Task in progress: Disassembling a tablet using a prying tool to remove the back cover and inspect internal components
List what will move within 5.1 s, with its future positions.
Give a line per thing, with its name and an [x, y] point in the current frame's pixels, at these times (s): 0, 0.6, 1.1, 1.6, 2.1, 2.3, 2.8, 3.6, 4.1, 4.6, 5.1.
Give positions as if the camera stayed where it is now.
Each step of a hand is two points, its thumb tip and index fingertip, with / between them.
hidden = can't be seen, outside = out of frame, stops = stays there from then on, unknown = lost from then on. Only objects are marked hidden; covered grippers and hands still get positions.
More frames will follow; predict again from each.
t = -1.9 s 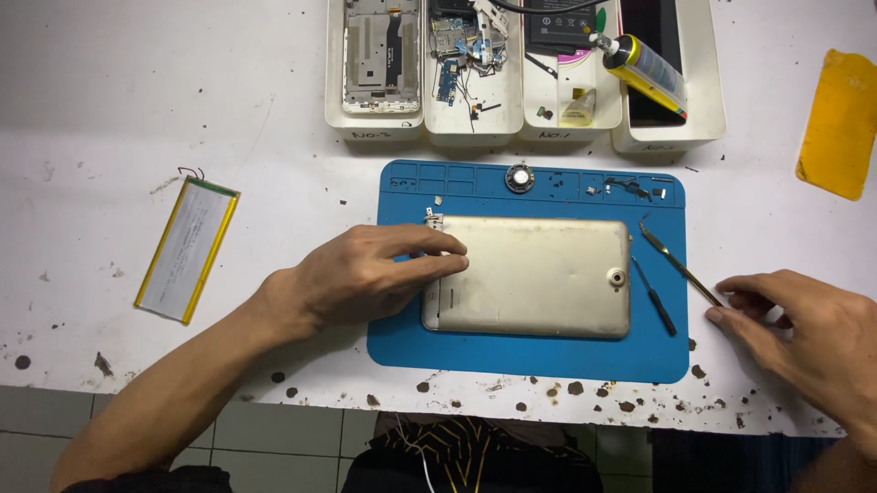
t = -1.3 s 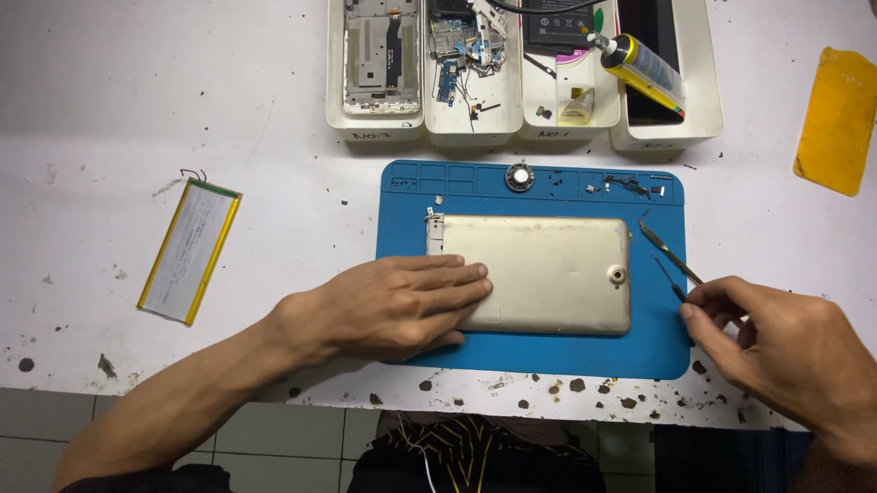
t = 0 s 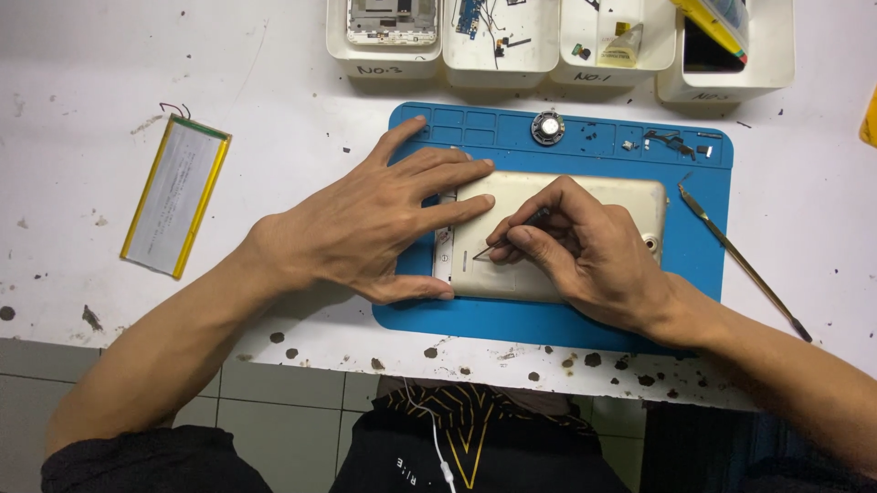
small black screwdriver: [513, 230] [511, 232] [518, 234] [689, 253] [686, 275] [686, 287] stops
gold metal prying tool: [745, 266] [745, 266] [745, 266] [745, 266] [745, 266] [745, 266] [761, 258] [646, 376] [679, 415] [605, 405] [596, 402]
left hand: [452, 302]/[490, 203] [453, 303]/[490, 203] [454, 300]/[492, 202] [434, 172]/[445, 162] [436, 152]/[424, 147] [432, 158]/[446, 153] [429, 165]/[447, 165] [489, 288]/[484, 294] [482, 306]/[505, 247] stops
right hand: [513, 236]/[516, 225] [512, 235]/[515, 228] [521, 228]/[520, 219] [680, 250]/[667, 213] [676, 286]/[686, 249] [739, 259]/[758, 219] [754, 252]/[755, 245] [647, 383]/[649, 363] [603, 386]/[588, 363] [555, 352]/[557, 340] [546, 347]/[547, 338]

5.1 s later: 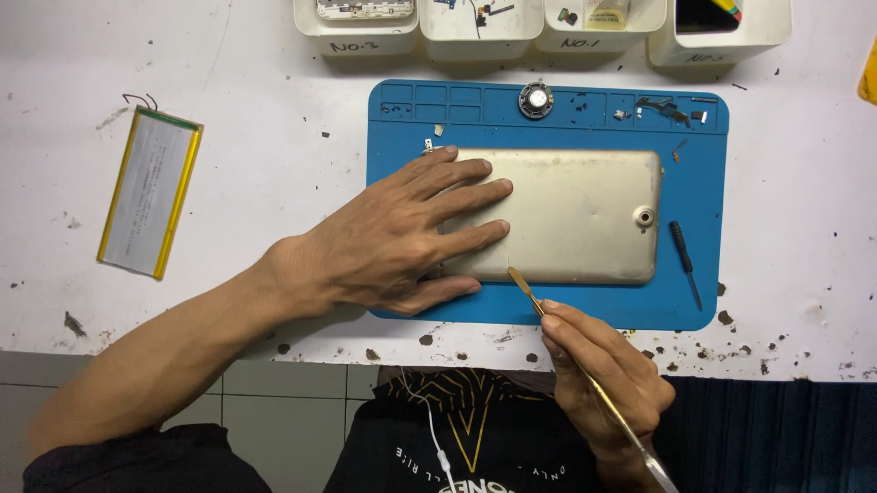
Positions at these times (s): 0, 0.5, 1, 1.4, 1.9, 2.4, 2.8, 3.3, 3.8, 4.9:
gold metal prying tool: [600, 389] [675, 399] [540, 414] [597, 423] [602, 390] [591, 379] [582, 378] [580, 376] [590, 370] [585, 220]
left hand: [478, 290]/[500, 230] [480, 295]/[500, 233] [504, 310]/[511, 305] [518, 293]/[504, 290] [481, 291]/[502, 228] [481, 285]/[501, 226] [478, 287]/[500, 225] [478, 287]/[500, 225] [480, 289]/[500, 224] [425, 237]/[432, 196]
right hand: [546, 330]/[546, 320] [593, 361]/[577, 349] [543, 424]/[486, 407] [541, 381]/[534, 353] [555, 353]/[544, 322] [560, 362]/[547, 333] [557, 362]/[543, 336] [552, 360]/[539, 332] [552, 346]/[544, 315] [515, 231]/[513, 220]

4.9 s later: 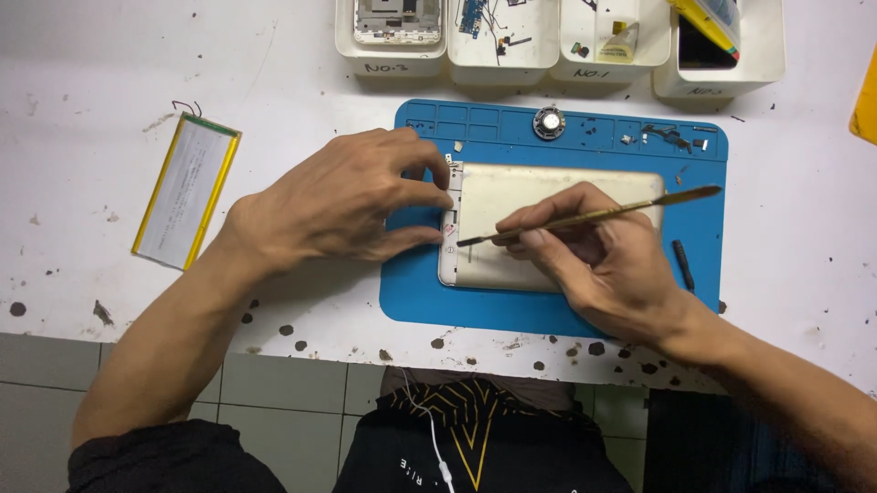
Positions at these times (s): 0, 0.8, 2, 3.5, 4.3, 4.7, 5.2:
gold metal prying tool: [589, 216] [578, 193] [575, 188] [712, 115] [730, 107] [823, 105] [791, 142]
left hand: [438, 243]/[446, 205] [441, 249]/[450, 205] [440, 247]/[447, 205] [428, 138]/[426, 136] [429, 183]/[455, 164] [455, 167]/[414, 156] [491, 289]/[511, 197]
right hand: [523, 239]/[522, 228] [514, 226]/[545, 199] [509, 213]/[543, 192] [694, 105]/[724, 104] [702, 99]/[734, 86] [786, 106]/[768, 87] [757, 160]/[709, 162]

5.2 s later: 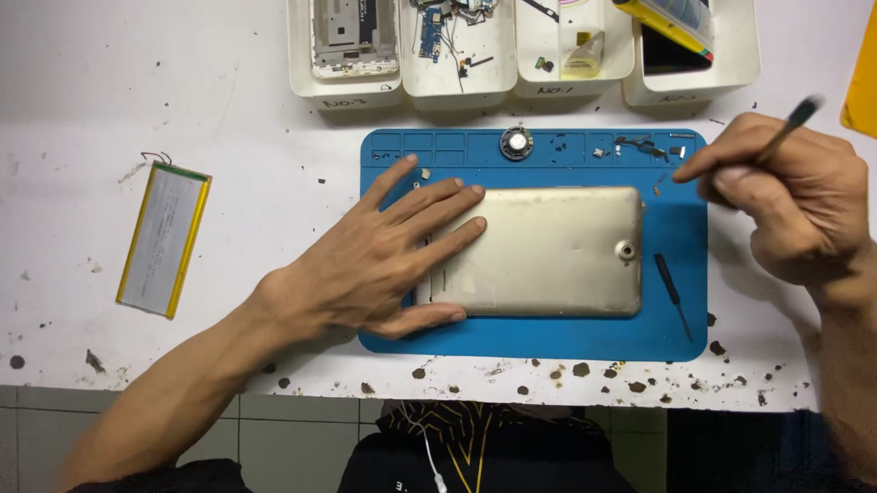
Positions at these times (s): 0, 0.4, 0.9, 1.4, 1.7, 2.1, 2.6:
gold metal prying tool: [765, 153] [630, 237] [680, 203] [628, 239] [643, 238] [667, 203] [674, 188]
left hand: [464, 320]/[480, 224] [464, 325]/[461, 210] [390, 176]/[411, 175] [456, 322]/[472, 199] [443, 323]/[459, 190] [419, 214]/[411, 204] [407, 193]/[404, 195]
right hand: [731, 173]/[682, 175] [593, 257]/[586, 194] [641, 211]/[649, 161] [589, 315]/[589, 167] [608, 311]/[604, 171] [656, 204]/[644, 194] [664, 171]/[659, 168]

